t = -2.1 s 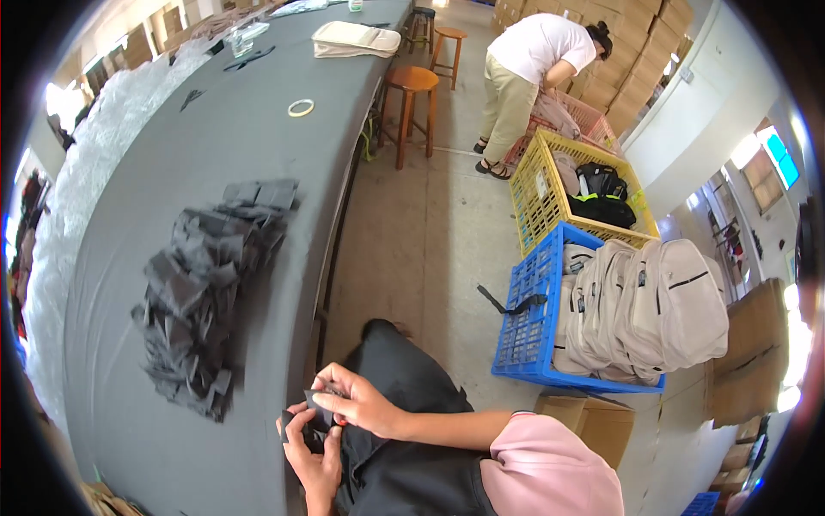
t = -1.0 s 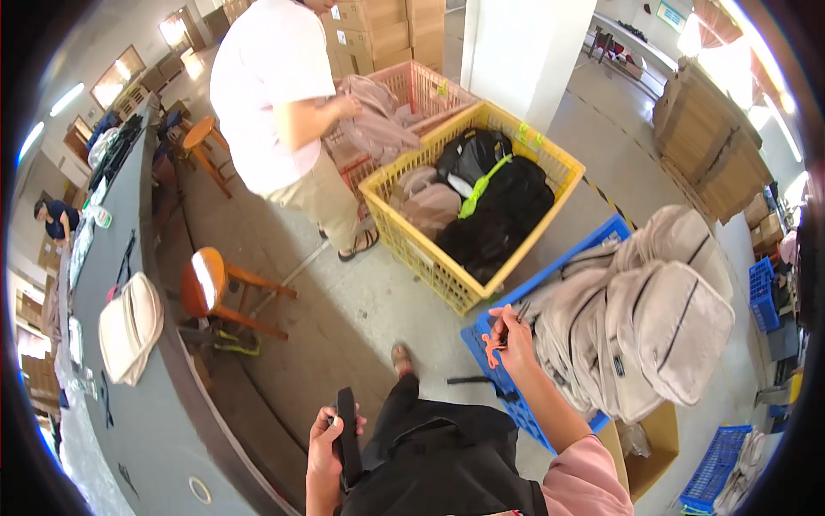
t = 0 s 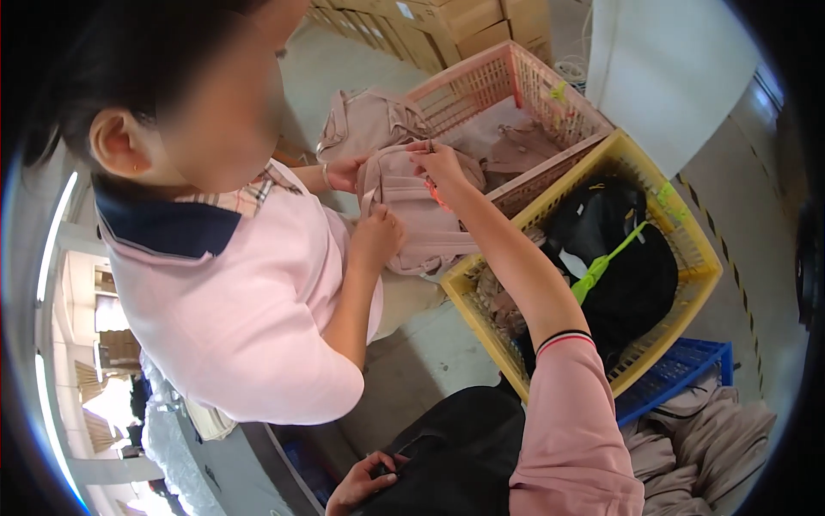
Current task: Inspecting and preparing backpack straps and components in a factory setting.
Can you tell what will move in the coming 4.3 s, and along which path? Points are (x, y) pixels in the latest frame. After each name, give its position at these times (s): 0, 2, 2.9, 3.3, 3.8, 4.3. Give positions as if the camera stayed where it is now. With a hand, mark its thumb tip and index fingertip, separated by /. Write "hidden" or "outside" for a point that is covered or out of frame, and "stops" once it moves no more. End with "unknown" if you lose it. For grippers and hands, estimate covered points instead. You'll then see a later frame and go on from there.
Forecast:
black and grey fabric strap: (387, 470) (396, 456) (400, 456) (400, 456) (401, 456) (408, 459)
thread snips with orange loop: (428, 157) (396, 167) (391, 174) (391, 173) (392, 175) (442, 207)
left hand: (399, 478)/(395, 471) (403, 465)/(398, 460) (407, 464)/(403, 459) (407, 463)/(402, 460) (409, 464)/(404, 460) (417, 467)/(414, 463)
right hand: (408, 156)/(406, 149) (381, 181)/(386, 177) (380, 196)/(381, 177) (381, 194)/(381, 175) (379, 180)/(379, 176) (438, 202)/(436, 202)

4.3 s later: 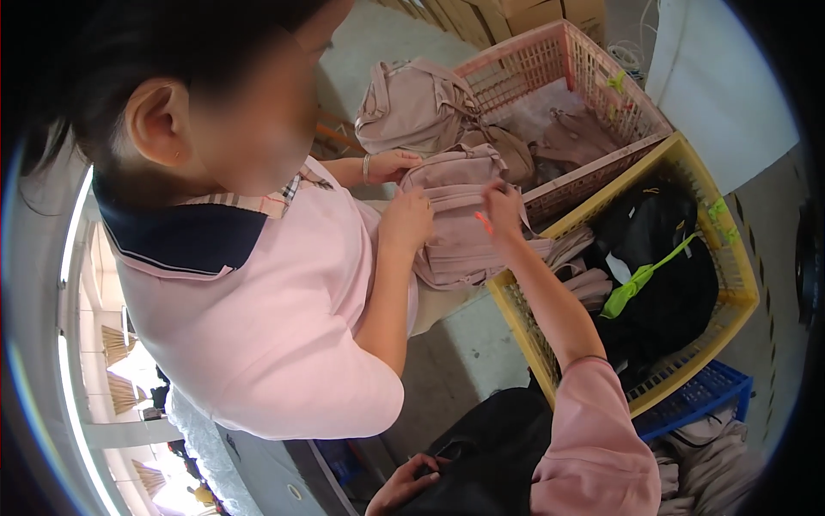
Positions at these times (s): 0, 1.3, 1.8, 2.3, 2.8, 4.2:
black and grey fabric strap: (432, 466) (452, 455) (450, 457) (442, 454) (432, 455) outside
thread snips with orange loop: (494, 200) (525, 371) (529, 375) (527, 371) (528, 369) (443, 472)
left hand: (439, 475)/(437, 470) (451, 468)/(449, 465) (450, 466)/(448, 463) (438, 457)/(437, 456) (423, 448)/(426, 448) (417, 512)/(423, 506)
right hand: (490, 194)/(487, 194) (524, 364)/(523, 355) (526, 366)/(526, 357) (524, 363)/(524, 353) (525, 361)/(523, 350) (428, 483)/(426, 480)

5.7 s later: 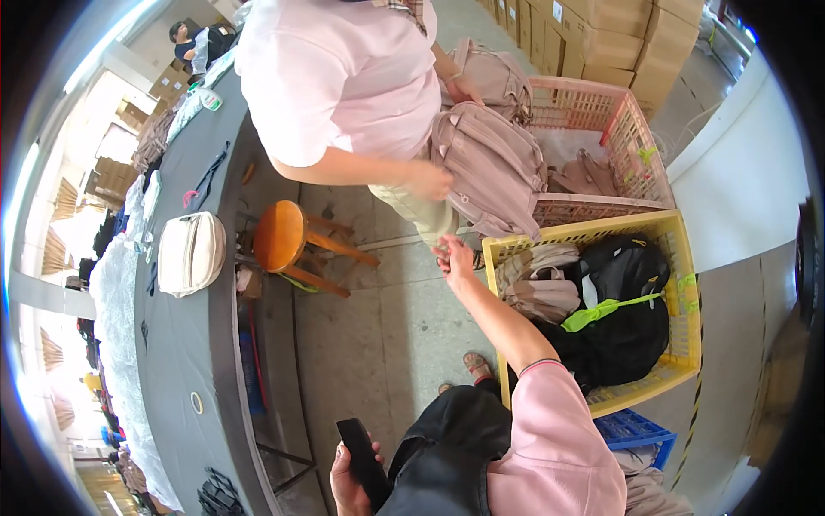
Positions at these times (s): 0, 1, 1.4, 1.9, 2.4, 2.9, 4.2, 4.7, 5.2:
black and grey fabric strap: (363, 462) (365, 452) (352, 476) outside outside outside outside outside outside
thread snips with orange loop: (445, 254) (454, 325) (448, 349) (397, 328) (371, 424) (369, 409) outside outside outside
left hand: (337, 446)/(355, 433) (338, 437)/(354, 423) (322, 462)/(337, 448) outside/(290, 509) outside outside outside outside outside
right hand: (451, 237)/(448, 236) (453, 313)/(443, 316) (445, 328)/(436, 331) (401, 318)/(399, 330) (363, 427)/(368, 427) (362, 414)/(370, 416) outside outside outside

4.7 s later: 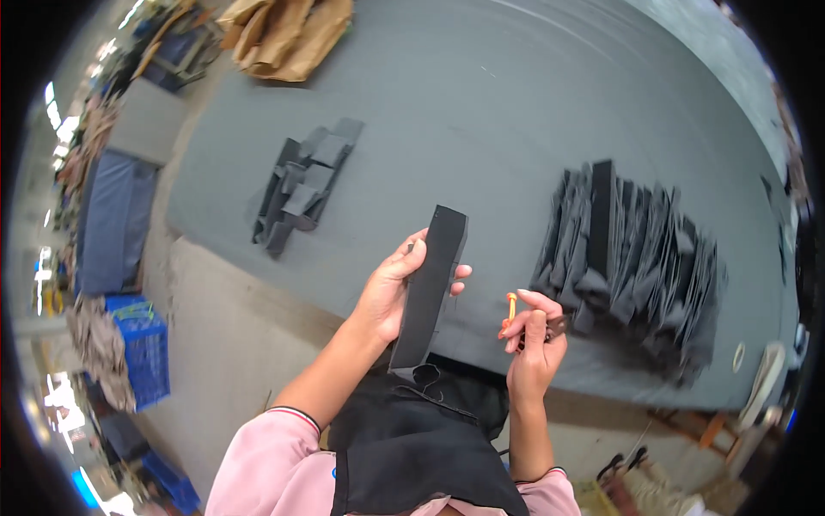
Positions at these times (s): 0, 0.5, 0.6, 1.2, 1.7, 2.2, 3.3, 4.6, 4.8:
black and grey fabric strap: (429, 292) (412, 415) (413, 429) (438, 410) (444, 381) (451, 381) (444, 345) (448, 366) (444, 365)
thread snips with orange loop: (544, 330) (472, 406) (477, 418) (513, 398) (497, 413) (461, 393) (437, 421) (481, 371) (479, 366)
left hand: (420, 238)/(441, 231) (414, 383)/(456, 354) (423, 403)/(465, 373) (462, 383)/(490, 370) (454, 331)/(484, 336) (467, 350)/(478, 318) (431, 351)/(454, 318) (448, 358)/(461, 336) (446, 352)/(460, 336)
right hand: (536, 309)/(519, 295) (459, 405)/(481, 394) (470, 414)/(486, 409) (505, 395)/(514, 388) (485, 413)/(502, 403) (442, 389)/(469, 369) (425, 408)/(428, 401) (463, 363)/(481, 340) (460, 362)/(478, 337)

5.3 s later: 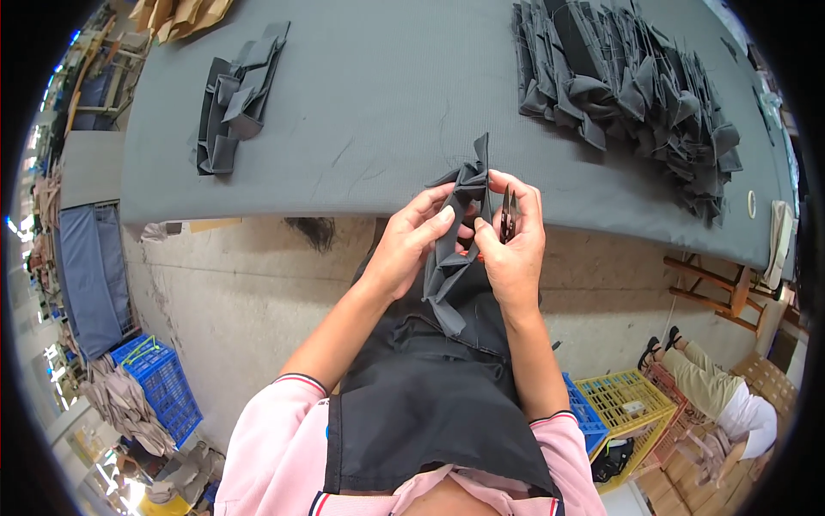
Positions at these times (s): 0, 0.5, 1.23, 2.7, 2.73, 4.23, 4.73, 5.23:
black and grey fabric strap: (459, 232) (445, 246) (448, 258) (411, 283) (410, 283) (448, 245) (457, 221) (437, 213)
thread snips with orange loop: (508, 215) (516, 223) (474, 244) (448, 273) (447, 273) (494, 280) (508, 241) (494, 235)
left hand: (451, 206)/(462, 190) (438, 193)/(453, 215) (445, 199)/(446, 217) (441, 219)/(451, 248) (441, 218)/(453, 247) (445, 224)/(453, 220) (446, 261)/(449, 206) (435, 231)/(447, 207)
right hand: (480, 222)/(491, 176) (489, 244)/(480, 202) (480, 259)/(481, 229) (475, 275)/(461, 262) (475, 275)/(461, 263) (470, 276)/(461, 244) (481, 234)/(476, 229) (470, 228)/(463, 213)

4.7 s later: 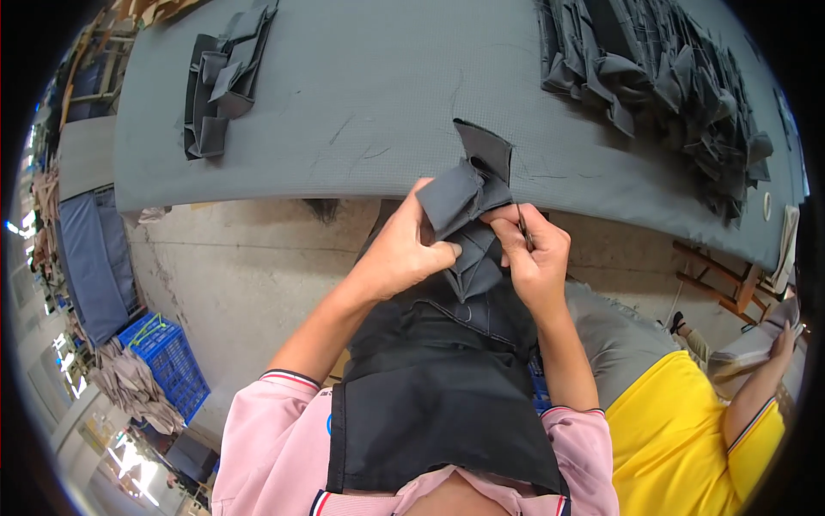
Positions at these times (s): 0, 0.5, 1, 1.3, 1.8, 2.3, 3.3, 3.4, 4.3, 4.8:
black and grey fabric strap: (469, 206) (447, 198) (421, 184) (433, 187) (438, 181) (444, 180) (476, 165) (485, 179) (478, 226) (477, 219)
thread snips with orange loop: (525, 231) (510, 225) (470, 268) (477, 260) (508, 240) (508, 230) (551, 220) (537, 231) (511, 258) (548, 221)
left hand: (456, 251)/(460, 189) (445, 219)/(458, 190) (382, 142)/(440, 126) (396, 140)/(469, 151) (408, 149)/(472, 171) (440, 178)/(475, 182) (477, 219)/(448, 157) (484, 234)/(456, 160) (472, 241)/(481, 218) (475, 218)/(480, 221)
right hand: (495, 222)/(490, 216) (483, 216)/(476, 200) (449, 265)/(457, 253) (446, 253)/(454, 230) (467, 242)/(465, 235) (483, 220)/(470, 215) (515, 209)/(516, 183) (497, 210)/(514, 177) (487, 235)/(496, 235) (525, 221)/(556, 192)

